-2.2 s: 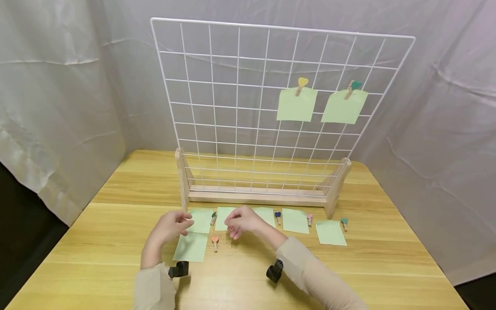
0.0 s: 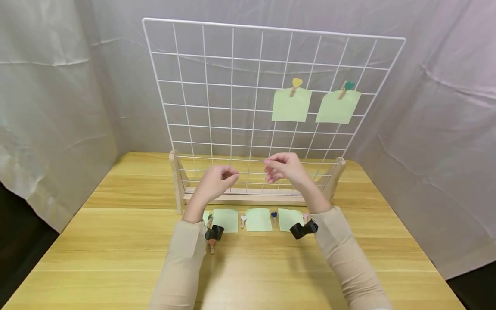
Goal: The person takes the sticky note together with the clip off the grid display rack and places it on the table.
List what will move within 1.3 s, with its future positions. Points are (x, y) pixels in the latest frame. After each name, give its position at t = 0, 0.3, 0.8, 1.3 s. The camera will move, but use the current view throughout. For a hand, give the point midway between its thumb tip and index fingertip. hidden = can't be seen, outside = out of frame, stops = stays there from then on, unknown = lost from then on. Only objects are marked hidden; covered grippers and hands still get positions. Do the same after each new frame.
left hand: (240, 176) (244, 170) (250, 154) (259, 139)
right hand: (266, 164) (273, 152) (281, 133) (291, 117)

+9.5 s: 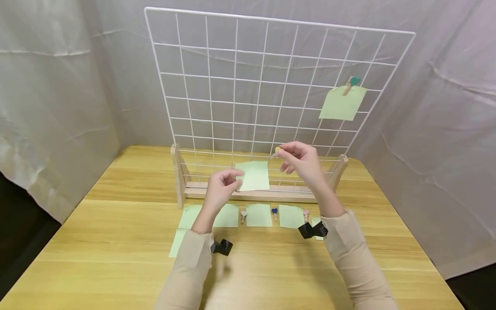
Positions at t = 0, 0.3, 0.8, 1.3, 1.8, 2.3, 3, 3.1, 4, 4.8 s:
light green sticky note: (253, 176) (252, 183) (249, 193) (244, 201) (243, 209) (240, 218) (237, 226) (237, 228) (235, 240) (235, 242)
yellow heart wooden clip: (276, 152) (273, 163) (270, 178) (265, 197) (264, 208) (262, 215) (259, 224) (259, 226) (254, 237) (253, 242)
left hand: (244, 178) (243, 185) (241, 194) (238, 201) (236, 209) (232, 216) (230, 222) (230, 223) (229, 235) (228, 240)
right hand: (280, 151) (277, 161) (274, 176) (268, 195) (266, 205) (264, 212) (260, 220) (260, 221) (257, 232) (256, 237)

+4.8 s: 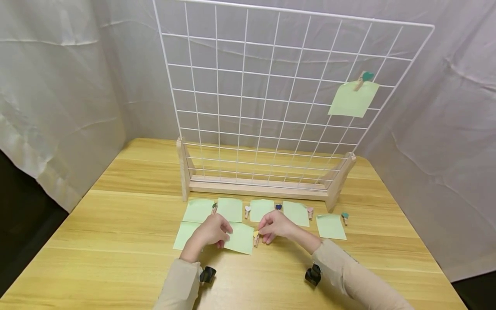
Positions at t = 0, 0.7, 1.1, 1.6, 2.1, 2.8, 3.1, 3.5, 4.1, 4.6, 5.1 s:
left hand: (232, 235) (235, 230) (240, 225) (247, 217) (253, 207) (263, 196) (267, 192) (270, 187) (276, 176) (285, 163) (298, 153)
right hand: (260, 233) (261, 231) (265, 226) (272, 212) (283, 196) (299, 181) (308, 174) (316, 167) (326, 154) (338, 141) (347, 128)

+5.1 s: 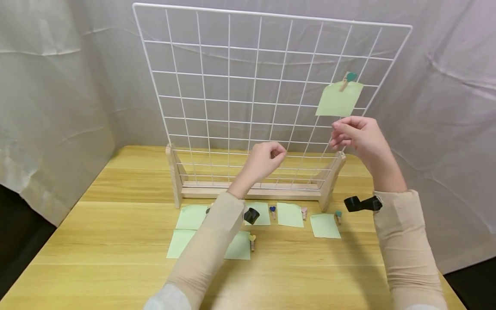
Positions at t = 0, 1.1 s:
left hand: (287, 154) (313, 112)
right hand: (334, 128) (353, 90)

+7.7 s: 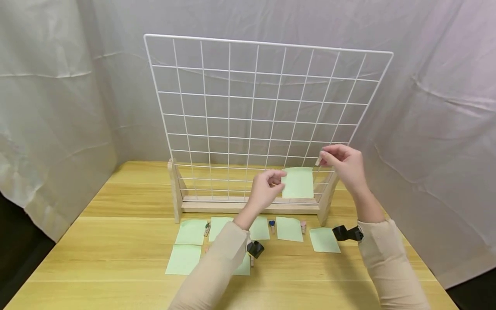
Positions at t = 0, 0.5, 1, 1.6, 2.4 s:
light green sticky note: (298, 183) (293, 196) (292, 211) (291, 225) (289, 238)
green heart wooden clip: (319, 159) (316, 174) (311, 189) (307, 206) (307, 226)
left hand: (287, 180) (283, 193) (282, 205) (282, 218) (281, 232)
right hand: (323, 153) (318, 168) (314, 184) (309, 200) (308, 219)

